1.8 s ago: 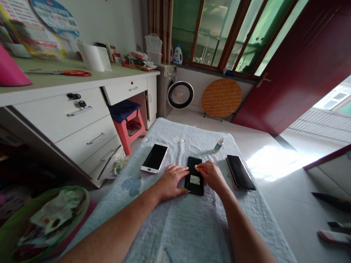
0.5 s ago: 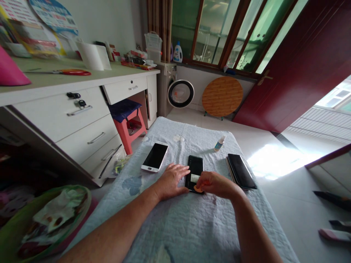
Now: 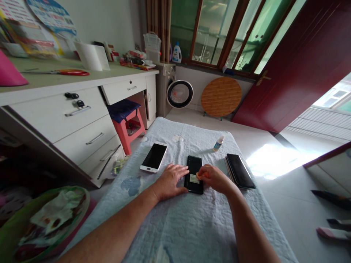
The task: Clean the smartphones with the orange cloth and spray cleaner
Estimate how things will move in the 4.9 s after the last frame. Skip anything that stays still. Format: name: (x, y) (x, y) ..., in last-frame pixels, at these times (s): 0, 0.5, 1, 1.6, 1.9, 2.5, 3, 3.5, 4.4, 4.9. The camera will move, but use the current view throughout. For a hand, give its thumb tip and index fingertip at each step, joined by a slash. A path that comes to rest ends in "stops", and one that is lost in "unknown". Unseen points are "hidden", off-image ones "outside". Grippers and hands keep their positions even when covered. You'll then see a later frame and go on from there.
orange cloth: (199, 176) (203, 190) (189, 187) (200, 164) (198, 178) (200, 164) (199, 157) (190, 157) (188, 178) (199, 163)
right hand: (203, 178)/(199, 178) (208, 191)/(204, 192) (193, 187)/(188, 189) (202, 165)/(200, 166) (201, 180)/(199, 180) (202, 163)/(201, 165) (201, 158)/(198, 159) (191, 158)/(187, 159) (191, 179)/(187, 182) (201, 164)/(197, 165)

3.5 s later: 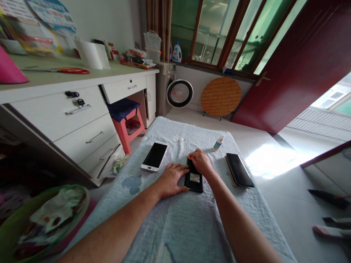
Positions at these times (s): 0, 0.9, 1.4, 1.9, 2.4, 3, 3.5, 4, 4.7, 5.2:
orange cloth: (190, 156) (189, 177) (200, 163) (199, 178) (191, 180) (187, 185) (203, 190) (200, 169) (196, 178) (203, 169)
right hand: (191, 157)/(188, 158) (191, 178)/(187, 181) (201, 164)/(197, 164) (201, 179)/(198, 180) (194, 181)/(190, 183) (190, 186)/(187, 189) (206, 192)/(200, 193) (200, 169)/(199, 170) (197, 179)/(194, 180) (203, 170)/(201, 171)

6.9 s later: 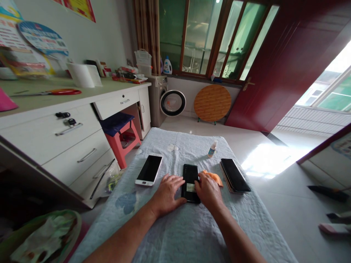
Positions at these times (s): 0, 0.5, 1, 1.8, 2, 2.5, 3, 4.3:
black smartphone with white label: (191, 183) (191, 184) (191, 180) (195, 172) (189, 172) (190, 176) (190, 179) (228, 163)
left hand: (188, 202)/(187, 183) (187, 205)/(188, 184) (190, 203)/(189, 182) (188, 191)/(190, 178) (186, 186)/(185, 170) (180, 175)/(182, 167) (178, 174)/(179, 167) (175, 171)/(179, 167)
right hand: (197, 181)/(197, 178) (198, 181)/(197, 179) (196, 177)/(197, 172) (201, 179)/(197, 168) (195, 182)/(190, 171) (187, 190)/(181, 180) (186, 187)/(195, 171) (224, 169)/(233, 157)

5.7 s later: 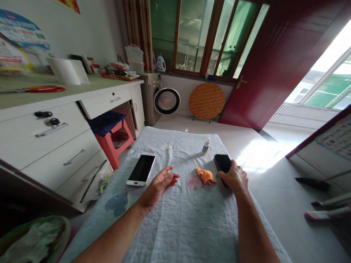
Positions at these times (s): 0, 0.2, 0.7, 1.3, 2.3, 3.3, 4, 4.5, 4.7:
orange cloth: (206, 176) (206, 176) (206, 176) (200, 172) (194, 175) (193, 174) (193, 176) (189, 173) (188, 173)
white smartphone: (141, 169) (141, 169) (141, 169) (142, 167) (144, 166) (171, 178) (175, 187) (179, 184) (182, 183)
left hand: (172, 174)/(174, 167) (173, 175)/(174, 167) (174, 179)/(174, 168) (147, 162)/(142, 153) (149, 170)/(139, 158) (174, 186)/(171, 172) (177, 213)/(176, 175) (181, 204)/(180, 171) (180, 204)/(181, 171)
right hand: (221, 171)/(233, 161) (221, 170)/(232, 161) (215, 164)/(217, 154) (201, 173)/(201, 173) (193, 177)/(195, 176) (197, 172)/(194, 173) (193, 175)/(193, 175) (190, 173)/(188, 172) (190, 174)/(187, 171)

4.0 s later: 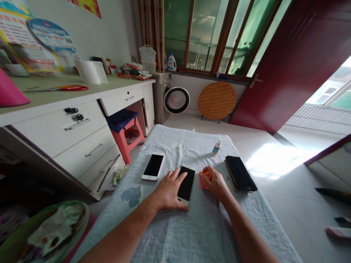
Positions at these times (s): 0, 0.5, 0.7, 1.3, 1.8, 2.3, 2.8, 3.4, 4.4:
orange cloth: (205, 175) (202, 172) (200, 172) (197, 172) (188, 182) (201, 167) (187, 169) (195, 164) (200, 179)
white smartphone: (185, 185) (190, 183) (192, 182) stops
left hand: (187, 211)/(187, 173) (191, 203)/(191, 170) (190, 203)/(192, 170) (191, 202)/(190, 175) (192, 201)/(190, 176) stops
right hand: (203, 175)/(203, 175) (201, 173)/(199, 172) (200, 173)/(197, 170) (197, 172)/(193, 175) (191, 183)/(186, 186) (202, 168)/(197, 167) (188, 173)/(183, 173) (196, 169)/(192, 165) (203, 180)/(197, 183)

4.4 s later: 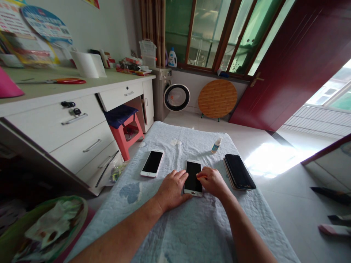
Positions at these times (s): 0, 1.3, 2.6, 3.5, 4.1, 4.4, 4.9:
orange cloth: (199, 177) (188, 164) (188, 173) (192, 167) (185, 186) (194, 190) (198, 168)
right hand: (202, 177)/(196, 180) (193, 171)/(185, 166) (192, 176)/(187, 174) (194, 168)/(190, 169) (190, 188)/(185, 193) (200, 190)/(193, 194) (201, 170)/(196, 169)

